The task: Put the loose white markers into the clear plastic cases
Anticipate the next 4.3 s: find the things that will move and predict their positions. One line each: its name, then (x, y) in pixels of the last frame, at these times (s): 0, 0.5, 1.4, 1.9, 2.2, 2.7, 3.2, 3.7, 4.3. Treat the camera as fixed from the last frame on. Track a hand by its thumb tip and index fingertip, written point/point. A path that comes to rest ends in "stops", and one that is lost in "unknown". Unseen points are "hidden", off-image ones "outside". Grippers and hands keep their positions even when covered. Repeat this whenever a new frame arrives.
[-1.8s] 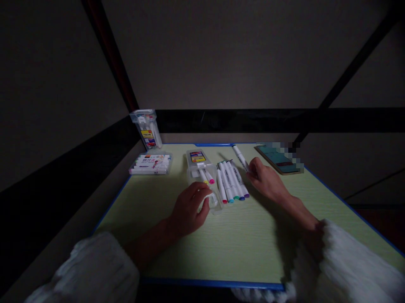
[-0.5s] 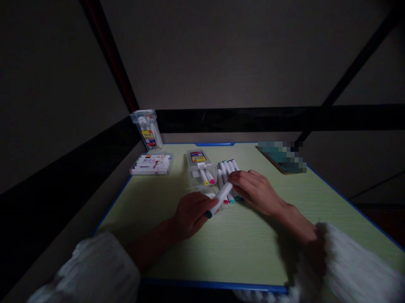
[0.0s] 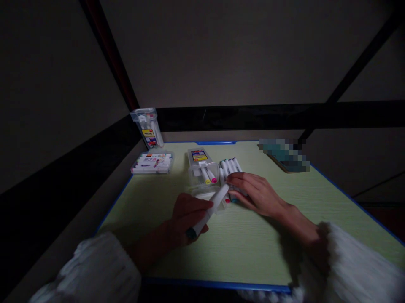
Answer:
white marker with dark green ends: (209, 211) (207, 197) (203, 179) (203, 177) (203, 176) stops

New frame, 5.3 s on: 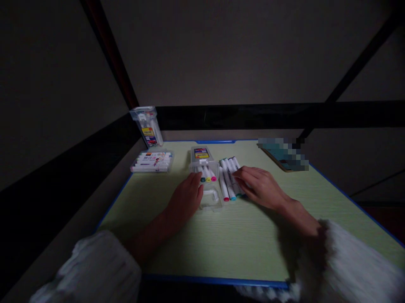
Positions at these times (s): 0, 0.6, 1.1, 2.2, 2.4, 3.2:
white marker with purple ends: (237, 163) (237, 163) (243, 176) (247, 178) (246, 176) (230, 166)
left hand: (201, 187)/(205, 176) (202, 188)/(207, 184) (203, 190)/(207, 190) (205, 193)/(209, 195) (205, 193)/(210, 194) (206, 196)/(212, 196)
right hand: (239, 181)/(234, 180) (243, 173)/(247, 178) (243, 179)/(246, 177) (245, 179)/(246, 174) (245, 178)/(246, 173) (238, 182)/(235, 183)

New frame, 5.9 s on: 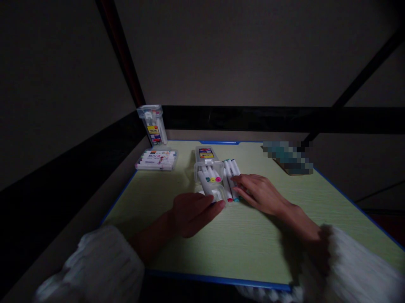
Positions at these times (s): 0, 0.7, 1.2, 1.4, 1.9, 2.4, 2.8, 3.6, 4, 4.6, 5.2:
white marker with purple ends: (205, 185) (204, 178) (202, 176) (202, 175) stops
left hand: (213, 210)/(220, 205) (209, 192)/(213, 183) (205, 187)/(205, 175) (203, 185)/(204, 174) (202, 184)/(207, 174) (201, 183)/(205, 170) (202, 185)/(205, 168) (202, 186)/(204, 171) (203, 188)/(205, 173) (206, 186)/(207, 176) (206, 188)/(208, 189)
right hand: (234, 190)/(232, 184) (235, 190)/(232, 186) (236, 191)/(232, 187) (236, 190)/(232, 186) (236, 190)/(232, 187) (236, 189)/(234, 188) (236, 190)/(234, 188) (236, 189)/(234, 189) (232, 200)/(229, 192) (237, 202)/(226, 195) (238, 200)/(230, 201)

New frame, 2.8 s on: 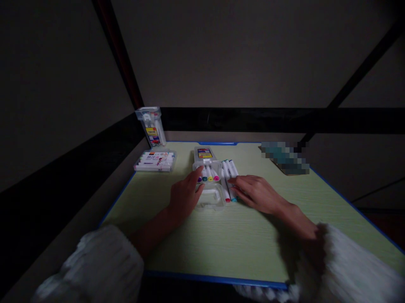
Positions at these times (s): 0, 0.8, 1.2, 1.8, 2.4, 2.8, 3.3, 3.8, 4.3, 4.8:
white marker with red ends: (225, 184) (225, 184) (225, 184) (226, 186) (229, 189) (229, 190) (230, 192) (230, 187) (232, 197) (225, 188)
left hand: (200, 186)/(202, 168) (200, 186)/(202, 172) (201, 188)/(203, 173) (204, 187)/(205, 176) (203, 188)/(205, 189) (204, 189)/(207, 190) (205, 191)/(208, 193) (213, 200)/(223, 195) (216, 209)/(227, 205) (214, 204)/(226, 196)
right hand: (233, 190)/(231, 188) (233, 189)/(231, 189) (229, 200)/(227, 192) (234, 202)/(223, 195) (235, 200)/(227, 201) (236, 200)/(227, 203) (236, 200)/(227, 206) (237, 196)/(226, 195) (242, 209)/(230, 205) (234, 201)/(224, 193)

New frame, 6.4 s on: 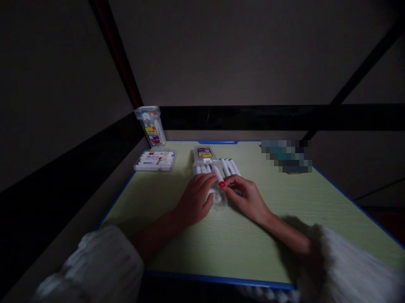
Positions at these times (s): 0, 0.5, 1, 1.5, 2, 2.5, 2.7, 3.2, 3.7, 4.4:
white marker with dark blue ends: (234, 167) (234, 167) (234, 167) (234, 167) (234, 167) (239, 177) (239, 178) (241, 179) (242, 176) (237, 183)
left hand: (211, 194)/(221, 179) (212, 195)/(221, 178) (214, 197)/(221, 175) (217, 202)/(218, 172) (217, 201)/(217, 171) (215, 198)/(215, 170) (214, 196)/(215, 172) (211, 195)/(214, 198) (212, 197)/(215, 199) (211, 199)/(217, 199)
right hand: (223, 187)/(222, 188) (224, 187)/(224, 189) (224, 188)/(219, 184) (228, 185)/(225, 181) (243, 174)/(242, 174) (241, 176)/(244, 179) (240, 177)/(244, 179) (239, 179)/(244, 179) (239, 174)/(245, 174) (236, 181)/(243, 181)

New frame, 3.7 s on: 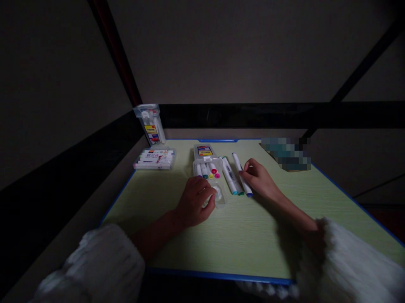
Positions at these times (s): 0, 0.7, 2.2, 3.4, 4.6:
white marker with dark blue ends: (242, 174) (238, 181) (225, 183) (218, 180) (214, 172)
left hand: (212, 195)/(215, 197) (211, 197)/(217, 197) (213, 197)/(225, 185) (209, 191)/(218, 178) (208, 190)/(214, 172)
right hand: (239, 172)/(245, 172) (237, 179)/(244, 179) (228, 182)/(232, 185) (226, 185)/(220, 180) (225, 188)/(220, 183)

